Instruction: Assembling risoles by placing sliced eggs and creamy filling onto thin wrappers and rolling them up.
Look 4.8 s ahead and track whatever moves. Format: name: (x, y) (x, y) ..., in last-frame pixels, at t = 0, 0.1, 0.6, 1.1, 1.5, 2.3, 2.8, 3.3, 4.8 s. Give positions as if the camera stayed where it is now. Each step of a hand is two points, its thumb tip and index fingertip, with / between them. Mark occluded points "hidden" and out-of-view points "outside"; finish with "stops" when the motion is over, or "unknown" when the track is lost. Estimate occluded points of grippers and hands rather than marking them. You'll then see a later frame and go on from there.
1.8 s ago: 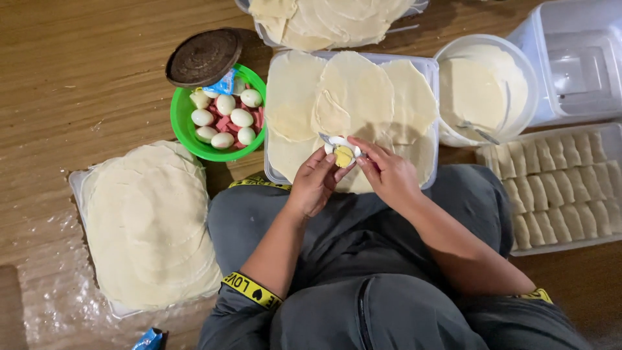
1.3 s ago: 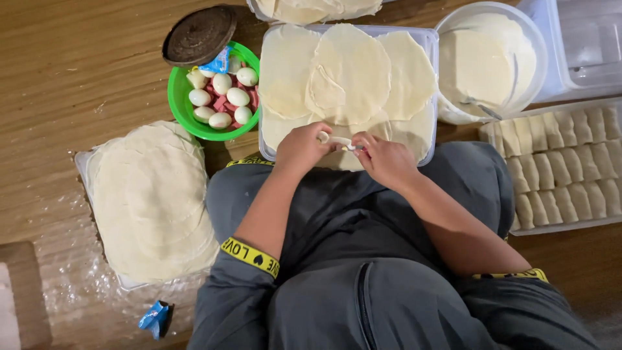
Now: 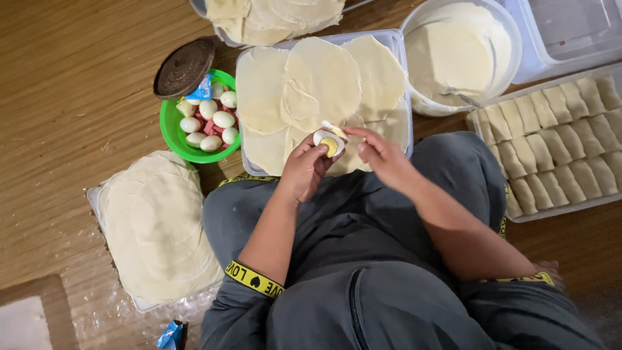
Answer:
knife with pink patterned handle: (350, 135) (361, 127) (385, 142) (389, 126) (371, 125) (378, 102) (361, 110) (349, 105) (321, 120)
boiled egg half: (328, 144) (323, 141) (357, 130) (349, 116) (355, 114) (346, 103) (341, 96) (334, 98) (307, 106)
boiled egg slice: (333, 128) (347, 121) (376, 138) stops
left hand: (325, 147)/(328, 126) (322, 139)/(326, 126) (369, 140)/(359, 137) (348, 119)/(351, 103) (356, 117)/(360, 97) (366, 96)/(353, 92) (341, 101)/(342, 79) (332, 103)/(330, 80) (305, 119)/(303, 92)
right hand: (364, 147)/(350, 130) (379, 142)/(363, 124) (396, 146)/(392, 141) (406, 141)/(395, 123) (386, 134)/(374, 111) (391, 106)/(385, 98) (375, 120)/(365, 97) (359, 115)/(349, 94) (332, 131)/(317, 113)

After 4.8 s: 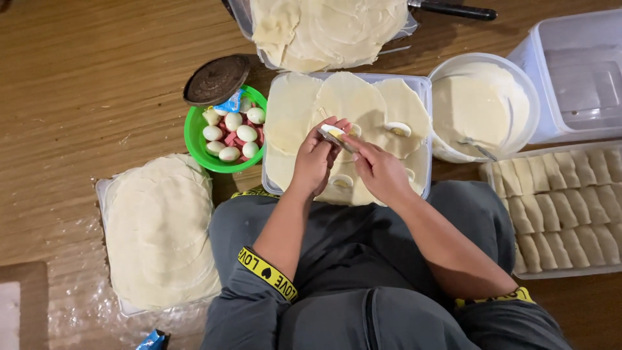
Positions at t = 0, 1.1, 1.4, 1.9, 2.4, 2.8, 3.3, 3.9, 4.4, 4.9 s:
knife with pink patterned handle: (345, 146) (304, 139) (317, 143) (311, 112) (204, 124) (196, 121) (192, 124) (200, 139) stops
boiled egg half: (332, 131) hidden hidden (297, 170) (288, 167) stops
boiled egg slice: hidden (303, 131) (294, 117) stops
pink sausage strip: hidden hidden hidden hidden hidden hidden hidden hidden (253, 110) (314, 126)
pink sausage strip: hidden hidden hidden hidden hidden hidden hidden hidden (220, 105) (292, 110)
left hand: (332, 143)/(334, 118) (301, 136)/(291, 129) (284, 131)/(281, 121) (279, 175)/(274, 159) (168, 129)/(176, 142) (201, 131)/(196, 122) (204, 124)/(198, 124) (222, 128)/(224, 121) (209, 122)/(202, 122) (258, 114)/(257, 97)
right hand: (356, 157)/(345, 138) (313, 146)/(309, 139) (328, 151)/(324, 142) (311, 126)/(307, 112) (199, 132)/(196, 118) (250, 130)/(252, 130) (234, 130)/(231, 122) (222, 117)/(235, 125) (229, 122)/(229, 116) (298, 117)/(297, 106)

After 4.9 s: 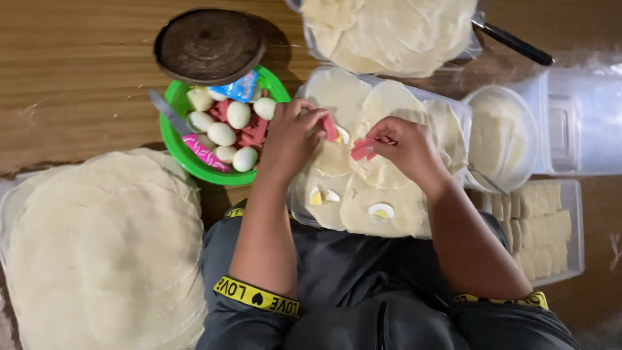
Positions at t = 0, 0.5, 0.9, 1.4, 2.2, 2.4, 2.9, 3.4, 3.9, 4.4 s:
pink sausage strip: (363, 153) (395, 161) stops
pink sausage strip: (363, 144) (387, 149) stops
pink sausage strip: (353, 136) (433, 160) (440, 166) (444, 168) (441, 167) (441, 165) (444, 162) (438, 158) stops
pink sausage strip: hidden hidden (454, 163) (433, 206) stops
pink sausage strip: hidden hidden hidden (338, 222) (331, 205) (318, 207) (315, 204) (325, 205) (321, 203) (315, 203)
left hand: (322, 137)/(328, 116) (347, 133)/(350, 129) (320, 184)/(314, 184) (344, 229)/(343, 225) (341, 216)/(338, 212) (328, 216)/(328, 212) (327, 216)/(322, 209) (339, 214)/(332, 207) (344, 213)/(331, 206) (336, 212)/(326, 202)
right hand: (372, 151)/(370, 138) (444, 166)/(446, 155) (466, 177)/(468, 171) (450, 183)/(451, 177) (447, 174)/(451, 170) (446, 174)/(451, 169) (456, 170)/(456, 165) (448, 170)/(449, 160) (446, 172)/(449, 169) (449, 175)/(455, 170)

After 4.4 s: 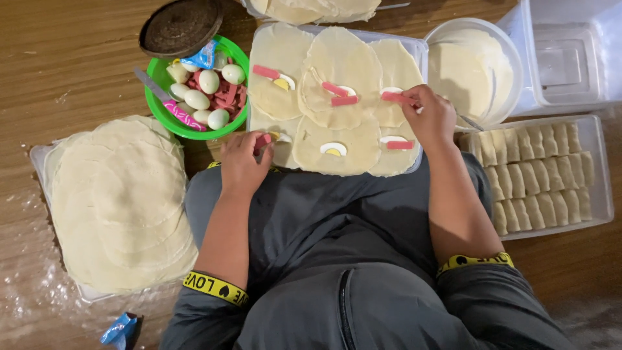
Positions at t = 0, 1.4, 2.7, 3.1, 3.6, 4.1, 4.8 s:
metal spoon: (468, 121) (468, 121) (468, 121) (466, 108) (466, 78) (450, 104) (401, 77)
pink sausage strip: (266, 72) (256, 74) (274, 82) stops
pink sausage strip: (344, 100) (334, 104) (350, 87) stops
pink sausage strip: (262, 141) hidden (276, 143) stops
left hand: (276, 145)/(265, 136) (255, 78)/(253, 75) (199, 77)/(179, 62) (231, 68)/(229, 62) (247, 81)/(244, 80) (227, 65)/(219, 73) (209, 48)/(200, 43)
right hand: (403, 107)/(406, 100) (331, 101)/(331, 93) (331, 105)/(327, 101) (473, 116)/(487, 117) (480, 86)/(470, 90) (468, 123)/(464, 117) (431, 100)/(427, 91)

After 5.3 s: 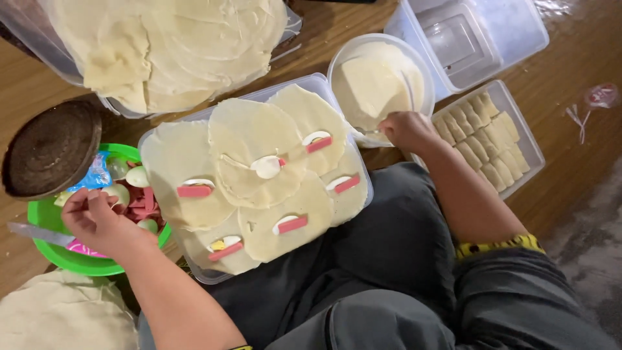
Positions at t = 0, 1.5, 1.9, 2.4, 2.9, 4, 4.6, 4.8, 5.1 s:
metal spoon: (374, 133) (381, 138) (386, 154) (382, 135) (338, 196) (390, 142) (176, 214) (254, 142) (399, 116)
left hand: (98, 198)/(85, 196) (101, 195)/(93, 195) (100, 198)/(92, 197) (97, 193)/(88, 193) (101, 199)/(91, 198) (101, 196)/(92, 197) (91, 212)/(85, 210) (92, 207)/(82, 205) (108, 200)/(100, 199)
right hand: (391, 130)/(385, 130) (406, 155)/(401, 149) (416, 166)/(418, 173) (402, 133)/(398, 134) (373, 204)/(368, 197) (418, 151)/(415, 147) (237, 201)/(229, 197) (310, 145)/(299, 141) (423, 115)/(419, 116)

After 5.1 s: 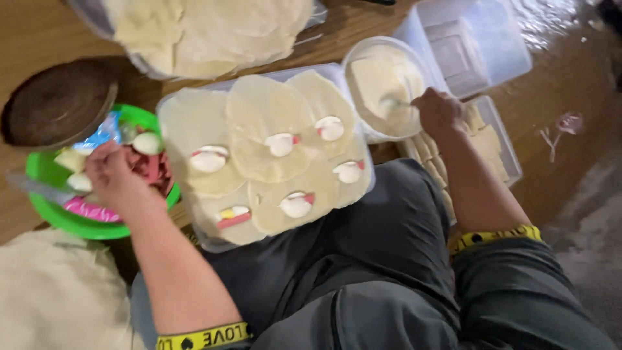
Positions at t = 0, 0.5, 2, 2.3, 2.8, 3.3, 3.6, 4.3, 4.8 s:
metal spoon: (400, 103) (392, 131) (394, 121) (395, 122) (394, 131) stops
thin round risoles wrapper: (273, 128) (273, 128) (273, 128) (273, 128) (262, 124) (252, 123) (250, 122) (259, 123) (252, 120)
left hand: (118, 153)/(110, 150) (122, 146)/(117, 148) (253, 187)/(249, 178) (269, 183)/(262, 179) (258, 157)/(251, 158) (243, 156)/(244, 158) (226, 182)/(219, 176) (261, 170)/(266, 165) (266, 164)/(256, 146)
right hand: (421, 105)/(416, 107) (411, 137)/(408, 136) (411, 126)/(412, 124) (408, 124)/(414, 124) (299, 155)/(298, 150) (270, 169)/(261, 149) (255, 167)/(247, 155) (304, 149)/(306, 147) (282, 151)/(284, 153)

